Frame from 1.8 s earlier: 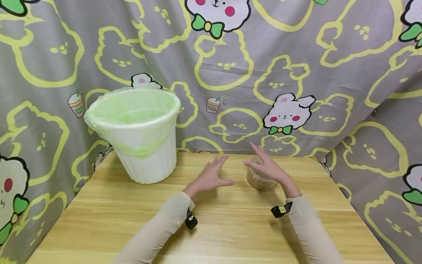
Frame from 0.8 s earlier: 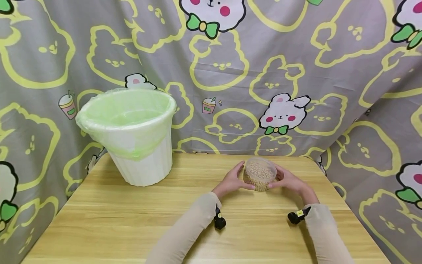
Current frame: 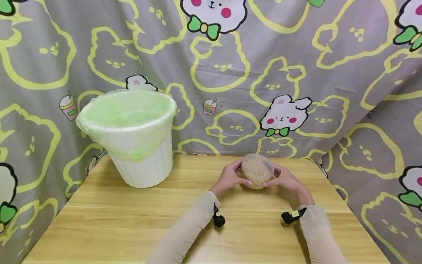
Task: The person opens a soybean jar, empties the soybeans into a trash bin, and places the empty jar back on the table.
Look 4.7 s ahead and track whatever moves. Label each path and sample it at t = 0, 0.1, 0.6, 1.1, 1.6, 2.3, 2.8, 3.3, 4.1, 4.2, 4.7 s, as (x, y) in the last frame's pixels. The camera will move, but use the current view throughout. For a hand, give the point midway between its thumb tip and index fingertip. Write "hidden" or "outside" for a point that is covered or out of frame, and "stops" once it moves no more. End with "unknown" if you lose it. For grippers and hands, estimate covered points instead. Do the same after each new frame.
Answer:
clear plastic jar: (256, 172) (253, 168) (228, 145) (216, 145) (218, 148) (216, 148) (216, 151) (218, 146) stops
round translucent plastic lid: (257, 166) (255, 162) (229, 138) (217, 137) (217, 142) (215, 142) (215, 145) (217, 139) (220, 140) (218, 140) (214, 134)
dried yellow soybeans: (256, 174) (253, 170) (228, 146) (216, 146) (218, 149) (216, 148) (216, 150) (218, 146) stops
left hand: (250, 170) (247, 166) (222, 144) (210, 144) (209, 140) (212, 141) (212, 143) (213, 138) (215, 137) (214, 137) (209, 133)
right hand: (264, 175) (262, 171) (235, 147) (218, 145) (218, 150) (217, 149) (217, 151) (221, 146) stops

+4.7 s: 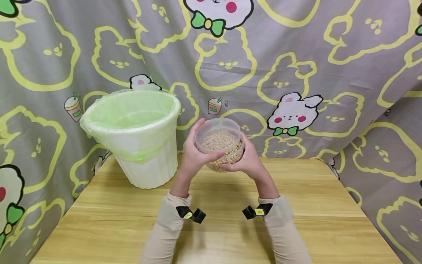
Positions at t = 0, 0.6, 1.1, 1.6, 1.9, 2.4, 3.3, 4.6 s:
clear plastic jar: (224, 149) (237, 144) (248, 139) (248, 140) (247, 139) (245, 140) (241, 142) (242, 143)
round translucent plastic lid: (218, 136) (200, 132) (204, 141) (211, 155) (213, 162) (214, 167) (212, 172) (211, 174)
dried yellow soybeans: (223, 149) (237, 143) (248, 139) (248, 139) (247, 139) (245, 140) (240, 141) (242, 142)
left hand: (214, 134) (196, 131) (200, 141) (209, 155) (212, 160) (212, 164) (210, 171) (210, 149)
right hand: (226, 148) (240, 143) (251, 139) (252, 139) (251, 139) (249, 140) (245, 142) (246, 142)

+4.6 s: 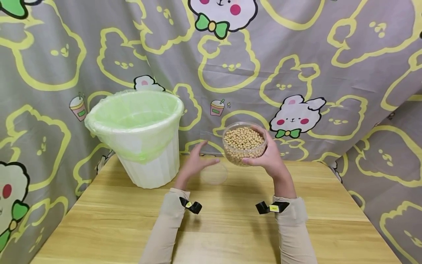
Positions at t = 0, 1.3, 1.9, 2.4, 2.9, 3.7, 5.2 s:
clear plastic jar: (245, 144) (240, 131) (211, 103) (197, 96) (190, 91) (188, 90) (184, 89)
dried yellow soybeans: (244, 143) (239, 130) (210, 104) (197, 97) (189, 95) (185, 97) (181, 99)
left hand: (213, 150) (165, 121) stops
right hand: (248, 143) (243, 131) (213, 99) (199, 92) (192, 88) (190, 88) (186, 88)

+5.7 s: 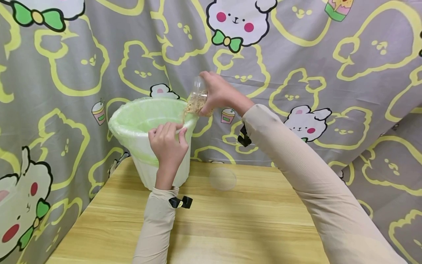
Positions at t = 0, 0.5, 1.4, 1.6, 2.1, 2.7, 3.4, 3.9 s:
clear plastic jar: (198, 95) (196, 95) (193, 96) (193, 97) (191, 96) (188, 94) (185, 93) (183, 90)
right hand: (200, 93) (196, 93) (193, 96) (193, 96) (191, 96) (190, 91) (186, 85) (184, 84)

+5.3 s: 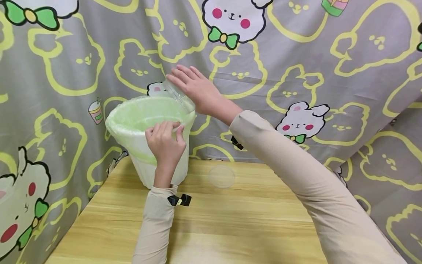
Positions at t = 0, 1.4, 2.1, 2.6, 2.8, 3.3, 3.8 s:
clear plastic jar: (180, 92) (232, 94) (260, 137) (256, 161) (254, 164) (252, 171) (252, 174)
right hand: (181, 86) (237, 95) (264, 138) (259, 159) (258, 163) (256, 168) (255, 171)

